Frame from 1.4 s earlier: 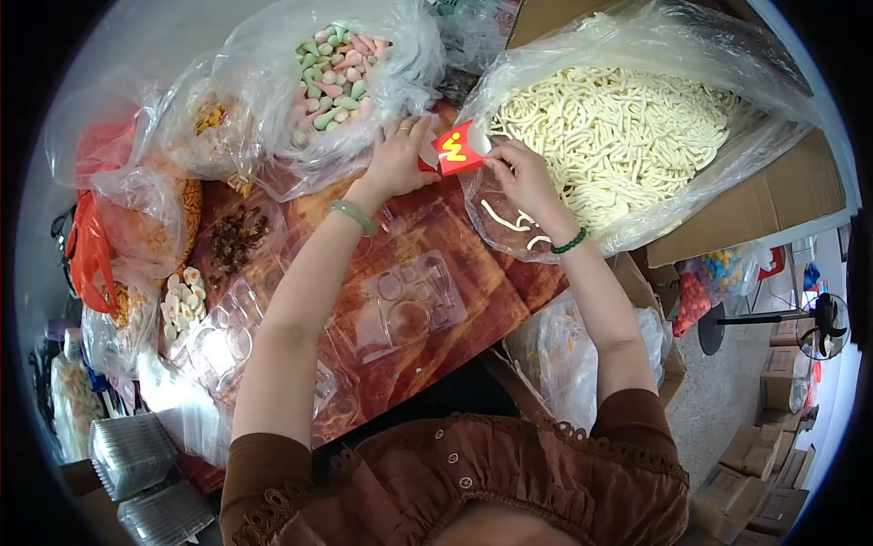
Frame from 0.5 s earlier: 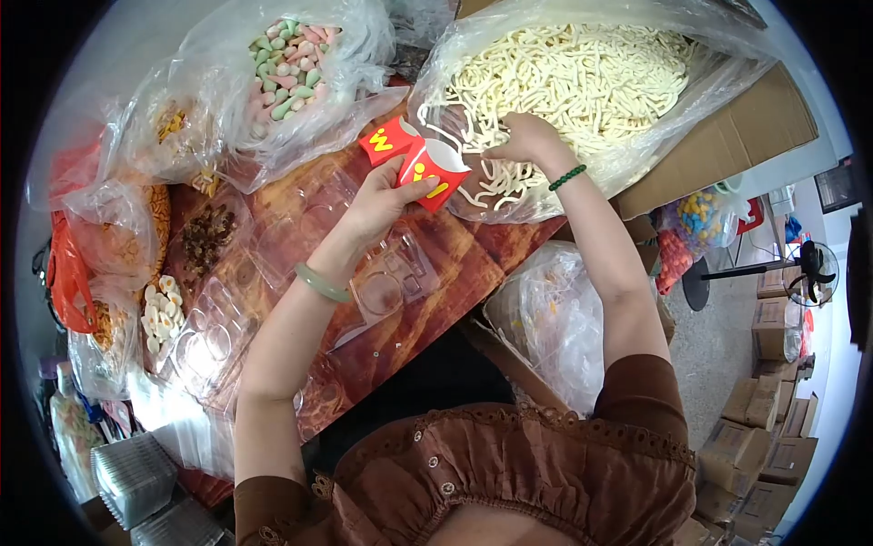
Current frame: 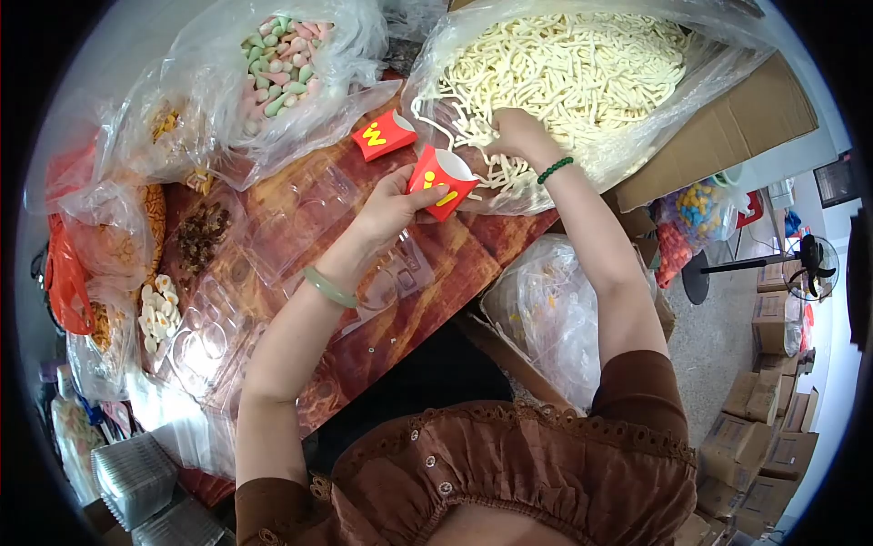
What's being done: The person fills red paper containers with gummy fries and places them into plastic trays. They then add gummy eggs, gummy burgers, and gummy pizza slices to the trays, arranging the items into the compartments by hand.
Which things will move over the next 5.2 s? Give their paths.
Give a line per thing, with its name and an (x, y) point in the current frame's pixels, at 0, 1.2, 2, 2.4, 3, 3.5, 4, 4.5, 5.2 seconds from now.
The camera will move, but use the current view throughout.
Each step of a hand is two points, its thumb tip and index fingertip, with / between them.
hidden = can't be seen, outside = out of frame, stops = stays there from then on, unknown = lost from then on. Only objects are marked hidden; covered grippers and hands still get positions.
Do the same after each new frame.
red paper fry container: (442, 182) (462, 151) (463, 150) (459, 150) (453, 157) (446, 164) (408, 191) (283, 218) (270, 248)
bunch of pale gummy fries: (479, 139) (467, 123) (467, 118) (464, 126) (460, 134) (447, 140) (405, 166) (271, 198) (254, 234)
left hand: (444, 184)/(444, 168) (470, 153)/(462, 137) (468, 154)/(464, 131) (464, 154)/(461, 132) (452, 158)/(451, 135) (446, 171)/(444, 146) (415, 196)/(405, 164) (292, 227)/(281, 201) (276, 276)/(222, 231)
right hand: (491, 156)/(498, 130) (485, 136)/(476, 126) (485, 123)/(477, 110) (478, 133)/(462, 122) (491, 140)/(492, 127) (477, 144)/(471, 130) (417, 168)/(408, 156) (284, 228)/(286, 217) (260, 237)/(264, 230)

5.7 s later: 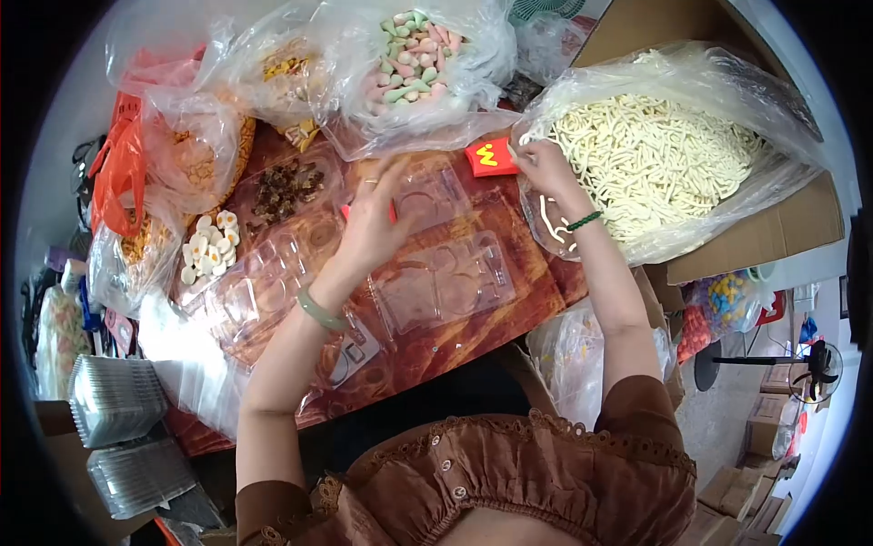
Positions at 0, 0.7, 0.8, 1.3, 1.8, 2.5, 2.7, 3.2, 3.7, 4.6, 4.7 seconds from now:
red paper fry container: (501, 156) (531, 154) (532, 151) (528, 135) (512, 151) (531, 182) (534, 187) (536, 195) (551, 212) (567, 190) (569, 191)
red paper fry container: (488, 157) (509, 159) (492, 158) hidden hidden (486, 153) stops
bunch of pale gummy fries: hidden hidden hidden hidden (587, 175) (572, 209) (571, 204) (571, 191) (570, 183) (583, 172) (585, 172)
left hand: (413, 213)/(405, 159) (516, 185)/(518, 130) (501, 186)/(499, 130) (535, 145)/(524, 128) (514, 160)/(505, 141) (530, 194)/(521, 172) (534, 197)/(525, 175) (536, 207)/(528, 186) (554, 221)/(544, 203) (574, 203)/(559, 182) (576, 203)/(561, 183)
right hand: (515, 160)/(520, 156) (544, 179)/(545, 178) (554, 172)/(555, 173) (568, 156)/(571, 147) (598, 178)/(598, 172) (587, 236)/(581, 190) (584, 210)/(582, 190) (567, 212)/(579, 179) (576, 199)/(583, 189) (590, 182)/(588, 173) (591, 182)/(585, 172)

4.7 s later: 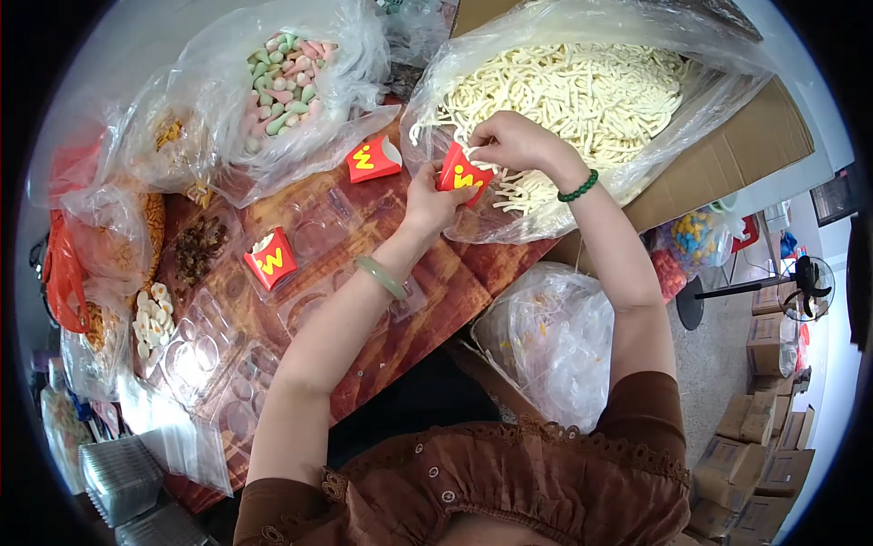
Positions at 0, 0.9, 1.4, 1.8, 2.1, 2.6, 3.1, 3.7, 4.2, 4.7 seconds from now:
red paper fry container: (464, 175) (440, 172) (455, 190) (437, 216) (403, 229) (393, 226) (319, 282) (249, 351) (290, 368) (314, 331)
bunch of pale gummy fries: (472, 150) (446, 149) (461, 164) (450, 188) (417, 192) (408, 187) (336, 230) (268, 290) (306, 314) (311, 302)
left hand: (472, 186)/(454, 167) (451, 186)/(436, 150) (465, 198)/(452, 167) (451, 222)/(441, 186) (424, 229)/(413, 195) (421, 225)/(406, 190) (361, 276)/(346, 237) (302, 326)/(279, 295) (336, 364)/(275, 324) (356, 209)/(338, 150)
right hand: (481, 159)/(474, 149) (499, 119)/(498, 117) (469, 159)/(466, 147) (460, 184)/(456, 175) (437, 155)/(435, 148) (439, 205)/(430, 189) (358, 268)/(338, 256) (276, 326)/(278, 311) (313, 317)/(303, 307) (397, 169)/(402, 166)

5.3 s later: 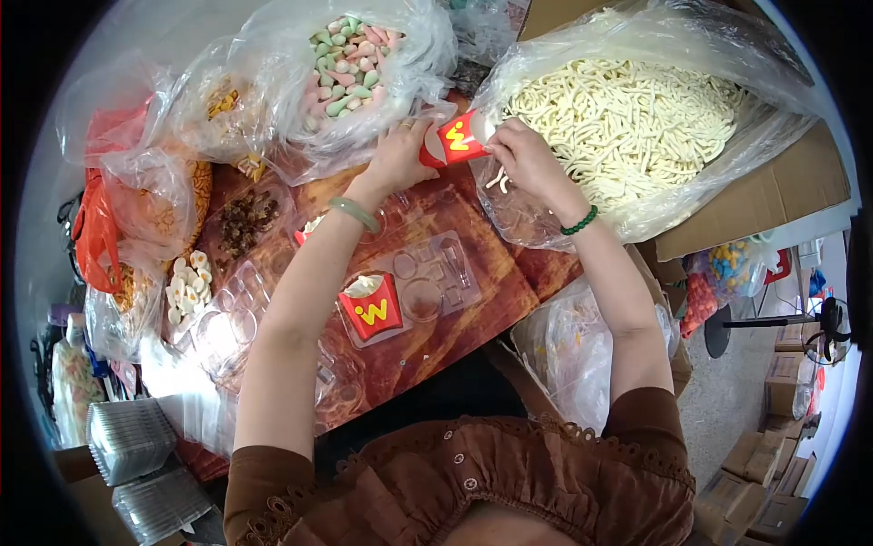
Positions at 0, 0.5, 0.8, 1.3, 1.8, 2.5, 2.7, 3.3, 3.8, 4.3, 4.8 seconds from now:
red paper fry container: (462, 138) (445, 142) (444, 155) (452, 167) (475, 182) (497, 203) (504, 205) (523, 181) (521, 172) (522, 174) (499, 158)
bunch of pale gummy fries: hidden hidden (513, 166) (528, 134) (528, 164) (527, 161) (527, 160) (530, 155) (534, 149) (539, 160) (507, 139)
left hand: (434, 176)/(427, 118) (454, 148)/(449, 137) (453, 164)/(447, 151) (459, 175)/(451, 160) (484, 193)/(477, 180) (505, 213)/(499, 197) (511, 216)/(506, 197) (532, 194)/(525, 179) (531, 182)/(525, 163) (525, 187)/(523, 171) (503, 166)/(503, 154)
right hand: (490, 146)/(495, 144) (510, 169)/(506, 150) (521, 167)/(521, 160) (541, 139)/(545, 129) (531, 177)/(563, 164) (545, 184)/(556, 166) (551, 172)/(556, 160) (544, 167)/(537, 150) (546, 166)/(535, 151) (541, 156)/(530, 147) (524, 173)/(542, 162)

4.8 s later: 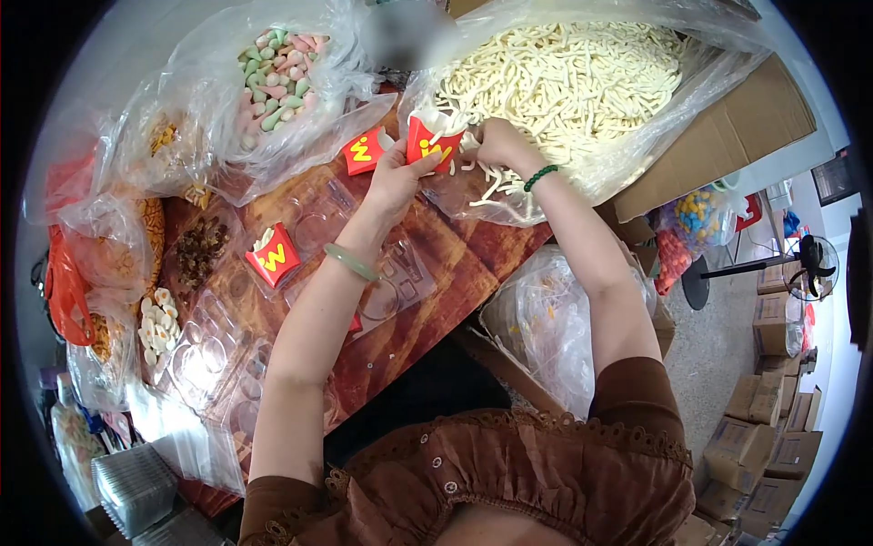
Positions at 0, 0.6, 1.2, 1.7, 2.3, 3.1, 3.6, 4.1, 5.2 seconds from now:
red paper fry container: (432, 143) (451, 153) (449, 165) (448, 173) (426, 177) (379, 219) (256, 324) (192, 380) (192, 371)
red paper fry container: (366, 150) (366, 150) (366, 150) (366, 150) (366, 150) (366, 150) (366, 150) (366, 150) (380, 166)
bunch of pale gummy fries: (438, 123) (466, 128) (450, 139) (445, 140) (428, 153) (370, 188) (241, 299) (179, 368) (180, 357)
left hand: (437, 151)/(436, 139) (457, 162)/(454, 148) (457, 171)/(454, 156) (453, 181)/(449, 161) (423, 190)/(423, 161) (389, 230)/(383, 197) (266, 328)/(252, 301) (213, 392)/(156, 371) (376, 170)/(379, 113)
right hand: (464, 155)/(482, 141) (491, 115)/(485, 102) (463, 156)/(456, 148) (459, 160)/(450, 152) (476, 150)/(465, 143) (394, 213)/(385, 205) (254, 326)/(261, 318) (183, 373)/(185, 364) (387, 172)/(390, 167)

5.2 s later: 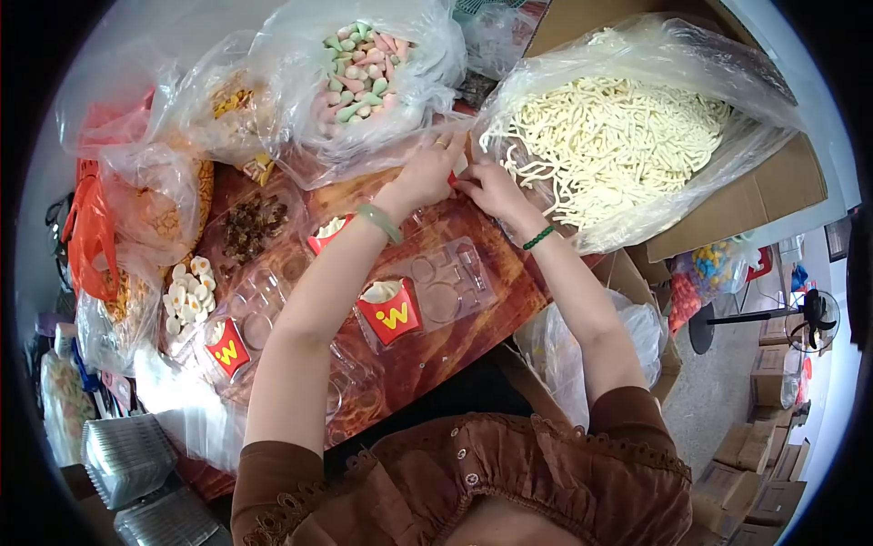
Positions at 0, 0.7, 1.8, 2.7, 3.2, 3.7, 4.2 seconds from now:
red paper fry container: (453, 179) (465, 159) (472, 165) (477, 146) (485, 163) (497, 168) (491, 169)
bunch of pale gummy fries: hidden hidden hidden (508, 167) (537, 178) (581, 173) (558, 159)
left hand: (453, 182)/(466, 130) (469, 182)/(472, 130) (480, 192)/(483, 136) (487, 148)/(485, 142) (495, 166)/(489, 157) (507, 175)/(502, 164) (501, 177)/(495, 164)
right hand: (462, 185)/(464, 181) (485, 173)/(490, 172) (498, 183)/(496, 181) (506, 179)/(521, 154) (549, 200)/(554, 182) (594, 180)/(592, 163) (561, 165)/(570, 151)

